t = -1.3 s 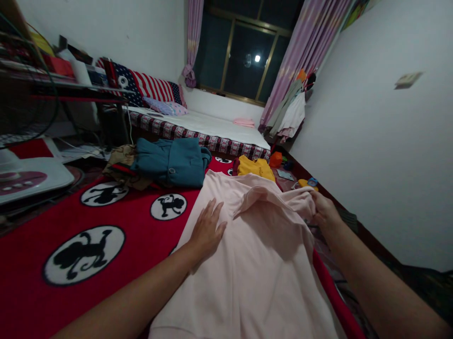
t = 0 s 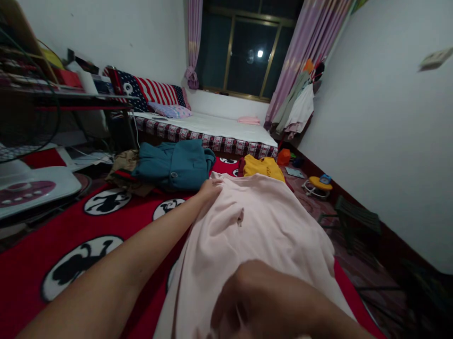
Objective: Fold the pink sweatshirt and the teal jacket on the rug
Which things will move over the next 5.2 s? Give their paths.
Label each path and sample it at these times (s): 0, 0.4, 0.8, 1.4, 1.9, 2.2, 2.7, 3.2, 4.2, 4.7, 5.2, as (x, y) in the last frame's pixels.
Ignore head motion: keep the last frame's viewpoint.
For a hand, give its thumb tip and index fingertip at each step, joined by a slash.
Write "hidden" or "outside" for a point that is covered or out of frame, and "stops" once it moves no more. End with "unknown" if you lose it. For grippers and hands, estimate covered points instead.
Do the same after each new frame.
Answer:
pink sweatshirt: (251, 237) (245, 243) (245, 241) (246, 244) (245, 256) (245, 272) (253, 274) (253, 253) (252, 230) (249, 228) (250, 226)
left hand: (224, 189)/(223, 182) (221, 184)/(222, 180) (216, 180)/(220, 176) (234, 198)/(238, 189) (227, 235)/(230, 215) (210, 314)/(224, 267) outside (234, 227)/(238, 211) (247, 239)/(253, 225) (246, 236)/(251, 221) (244, 237)/(235, 214)
right hand: (223, 315)/(222, 310) (243, 214)/(242, 199) (253, 211)/(248, 208) (254, 215)/(249, 211) (248, 229)/(244, 213) (249, 263)/(236, 248) (244, 285)/(234, 288) (247, 307)/(227, 310) (224, 181)/(226, 183) (224, 173)/(225, 176) (224, 178)/(223, 178)

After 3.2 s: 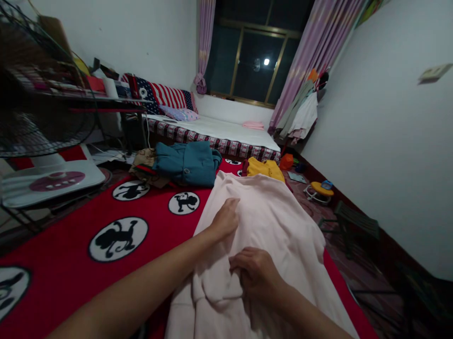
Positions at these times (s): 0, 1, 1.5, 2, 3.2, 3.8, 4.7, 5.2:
pink sweatshirt: (253, 237) (253, 223) (250, 221) (251, 219) (257, 245) (246, 242) (246, 245) (242, 252)
left hand: (237, 217)/(241, 205) (248, 228)/(254, 218) (248, 226)/(253, 214) (246, 227)/(238, 208) (231, 207)/(233, 198) (228, 202)/(227, 194) (252, 227)/(255, 228) (258, 252)/(257, 252)
right hand: (247, 276)/(230, 277) (228, 179)/(230, 181) (229, 173)/(230, 175) (229, 177)/(228, 177) (306, 214)/(302, 210) (267, 208)/(264, 203) (278, 215)/(281, 214) (245, 181)/(244, 178)

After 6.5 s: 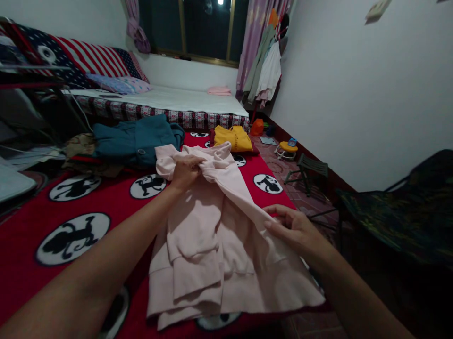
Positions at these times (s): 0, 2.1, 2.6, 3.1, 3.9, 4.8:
pink sweatshirt: (216, 221) (208, 196) (213, 197) (212, 201) (201, 200) (195, 189)
left hand: (198, 168)/(207, 162) (196, 173)/(196, 163) (210, 179)/(214, 170) (212, 184)/(215, 175) (162, 165)/(159, 165) (192, 172)/(194, 172)
right hand: (262, 224)/(258, 217) (223, 144)/(225, 144) (215, 163)/(217, 156) (214, 162)/(215, 157) (204, 172)/(206, 164) unknown

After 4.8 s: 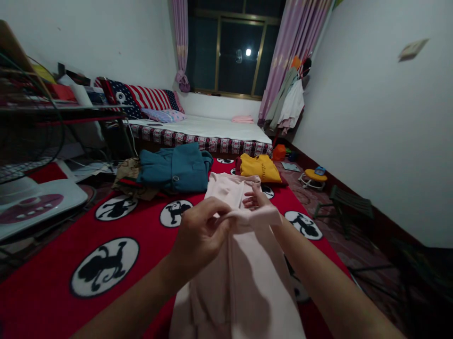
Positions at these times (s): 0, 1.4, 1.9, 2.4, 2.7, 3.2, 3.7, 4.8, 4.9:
pink sweatshirt: (237, 240) (232, 258) (240, 254) (241, 258) (240, 264) (236, 248) (240, 237) (241, 232) (239, 229)
left hand: (234, 219)/(236, 218) (200, 205)/(199, 213) (233, 241)/(235, 239) (235, 279)/(228, 243) (230, 260)/(224, 233) (218, 224)/(216, 216) (232, 224)/(234, 214) (233, 226)/(239, 219) (234, 226)/(241, 219)

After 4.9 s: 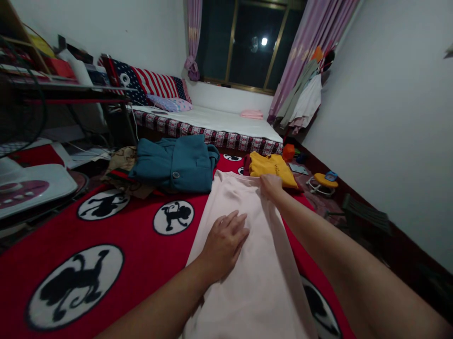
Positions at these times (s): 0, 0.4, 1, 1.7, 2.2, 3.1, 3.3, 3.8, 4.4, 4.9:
pink sweatshirt: (248, 245) (242, 256) (243, 278) (245, 290) (258, 230) (245, 255) (247, 250) (244, 246) (238, 245) (243, 251)
left hand: (242, 240)/(251, 232) (242, 237)/(249, 223) (224, 300)/(239, 266) outside (220, 215)/(219, 223) (218, 224)/(208, 203) (223, 201)/(224, 189) (249, 218)/(253, 204) (218, 219)/(215, 203) (281, 226)/(285, 214)

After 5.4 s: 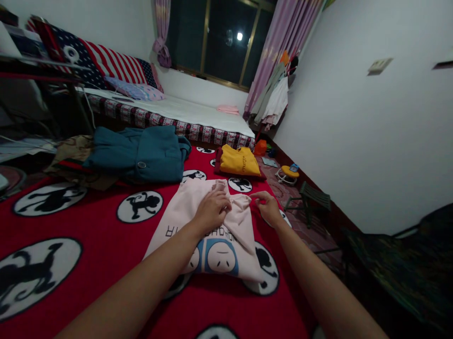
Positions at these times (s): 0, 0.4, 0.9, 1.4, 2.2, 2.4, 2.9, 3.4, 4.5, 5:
left hand: (226, 210)/(232, 212) (226, 209)/(231, 212) (226, 210)/(231, 211) (226, 209)/(232, 211) (228, 208)/(233, 209) (218, 197)/(226, 190) (224, 206)/(233, 193) (215, 201)/(216, 187) (172, 232)/(161, 236) (154, 257)/(155, 247)
right hand: (257, 201)/(250, 197) (249, 199)/(247, 199) (246, 196)/(246, 199) (237, 195)/(238, 196) (249, 195)/(247, 194) (239, 199)/(237, 205) (244, 211)/(243, 202) (221, 214)/(225, 197) (237, 209)/(241, 198) (185, 192)/(171, 186)

